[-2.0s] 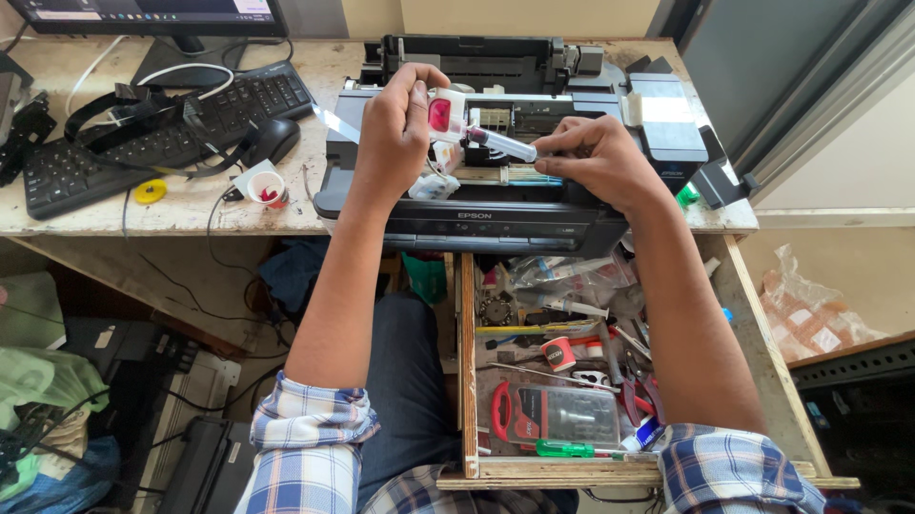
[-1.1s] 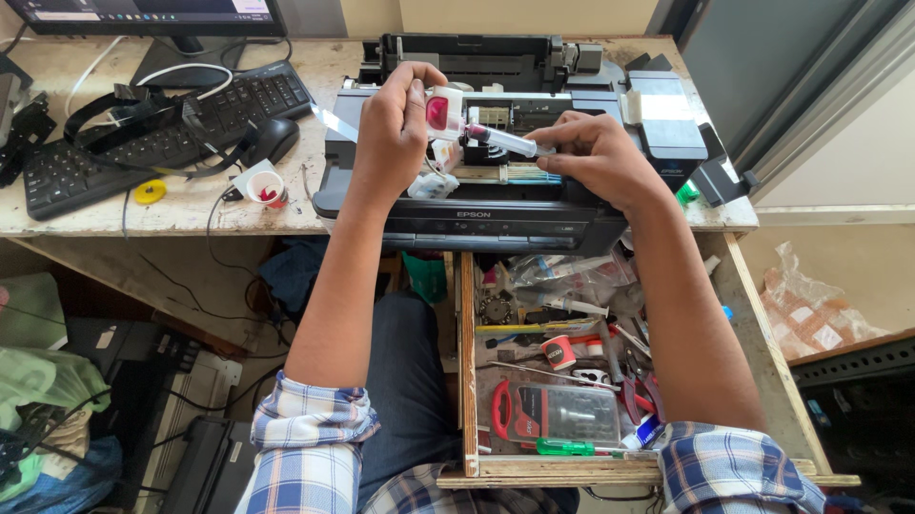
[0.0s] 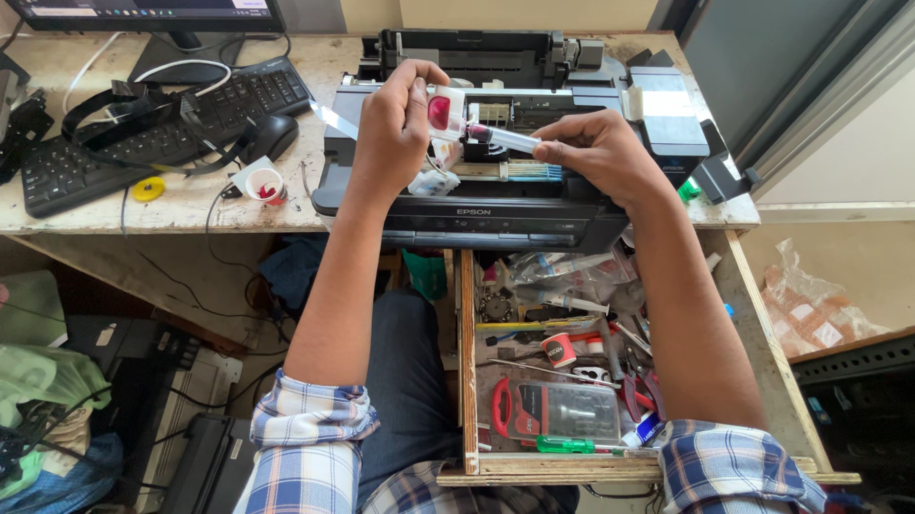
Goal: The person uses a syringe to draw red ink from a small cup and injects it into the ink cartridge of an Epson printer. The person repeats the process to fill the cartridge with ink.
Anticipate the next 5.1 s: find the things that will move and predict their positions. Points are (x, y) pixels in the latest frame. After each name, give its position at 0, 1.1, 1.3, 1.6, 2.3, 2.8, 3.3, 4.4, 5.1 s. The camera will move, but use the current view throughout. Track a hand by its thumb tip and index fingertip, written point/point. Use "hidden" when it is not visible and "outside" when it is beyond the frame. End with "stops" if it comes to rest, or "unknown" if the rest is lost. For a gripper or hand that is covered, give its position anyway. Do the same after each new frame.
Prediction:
clear plastic syringe: (515, 141) (520, 133) (519, 133) (518, 134) (518, 134) (518, 134) (523, 124) (555, 104) (550, 115)
white ink cartridge with red window: (443, 113) (445, 109) (444, 109) (444, 109) (442, 108) (442, 110) (444, 108) (481, 144) (481, 159)
left hand: (419, 83)/(442, 85) (422, 77)/(443, 80) (420, 76)/(442, 81) (420, 77)/(441, 80) (417, 78)/(439, 81) (417, 78)/(438, 81) (420, 79)/(439, 81) (467, 152)/(480, 120) (468, 165)/(477, 138)
right hand: (534, 154)/(532, 140) (538, 136)/(534, 132) (537, 142)/(534, 132) (533, 151)/(532, 131) (535, 148)/(533, 132) (534, 148)/(532, 133) (541, 134)/(538, 120) (577, 100)/(588, 55) (565, 111)/(581, 60)

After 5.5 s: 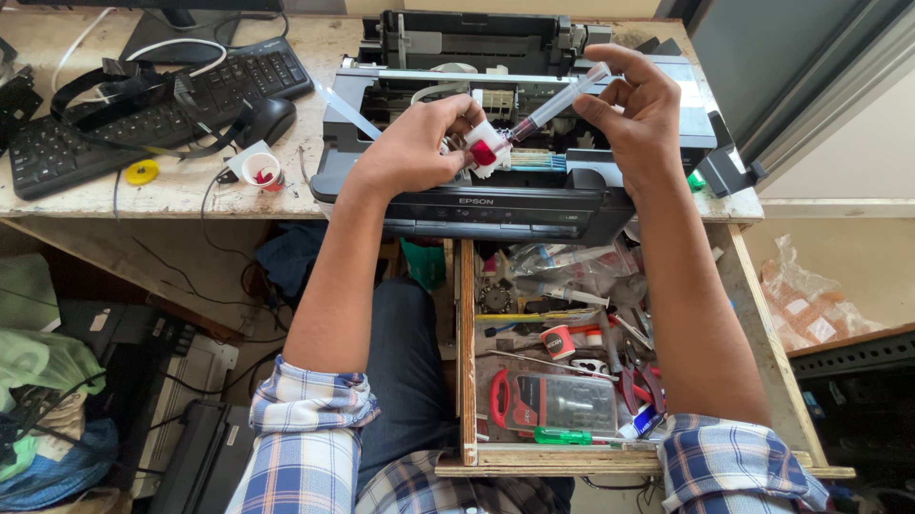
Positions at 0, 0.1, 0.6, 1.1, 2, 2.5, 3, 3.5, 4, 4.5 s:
clear plastic syringe: (556, 104) (555, 105) (555, 106) (554, 99) (519, 136) (517, 158) (535, 125) (554, 106) (551, 102) (533, 117)
white ink cartridge with red window: (485, 148) (483, 150) (484, 150) (476, 123) (467, 90) (449, 166) (458, 126) (456, 126) (468, 122) hidden
left hand: (472, 155)/(478, 128) (471, 154)/(479, 128) (467, 155)/(477, 128) (459, 124)/(476, 105) (459, 80)/(457, 29) (450, 92)/(463, 33) (479, 142)/(475, 86) (477, 162)/(479, 104) (476, 136)/(479, 95) (511, 136)/(527, 87)
right hand: (570, 104)/(588, 51) (569, 106)/(587, 52) (566, 109)/(585, 58) (570, 103)/(586, 68) (528, 168)/(526, 136) (527, 162)/(526, 141) (554, 118)/(547, 114) (578, 88)/(562, 103) (569, 94)/(570, 89) (539, 136)/(560, 117)

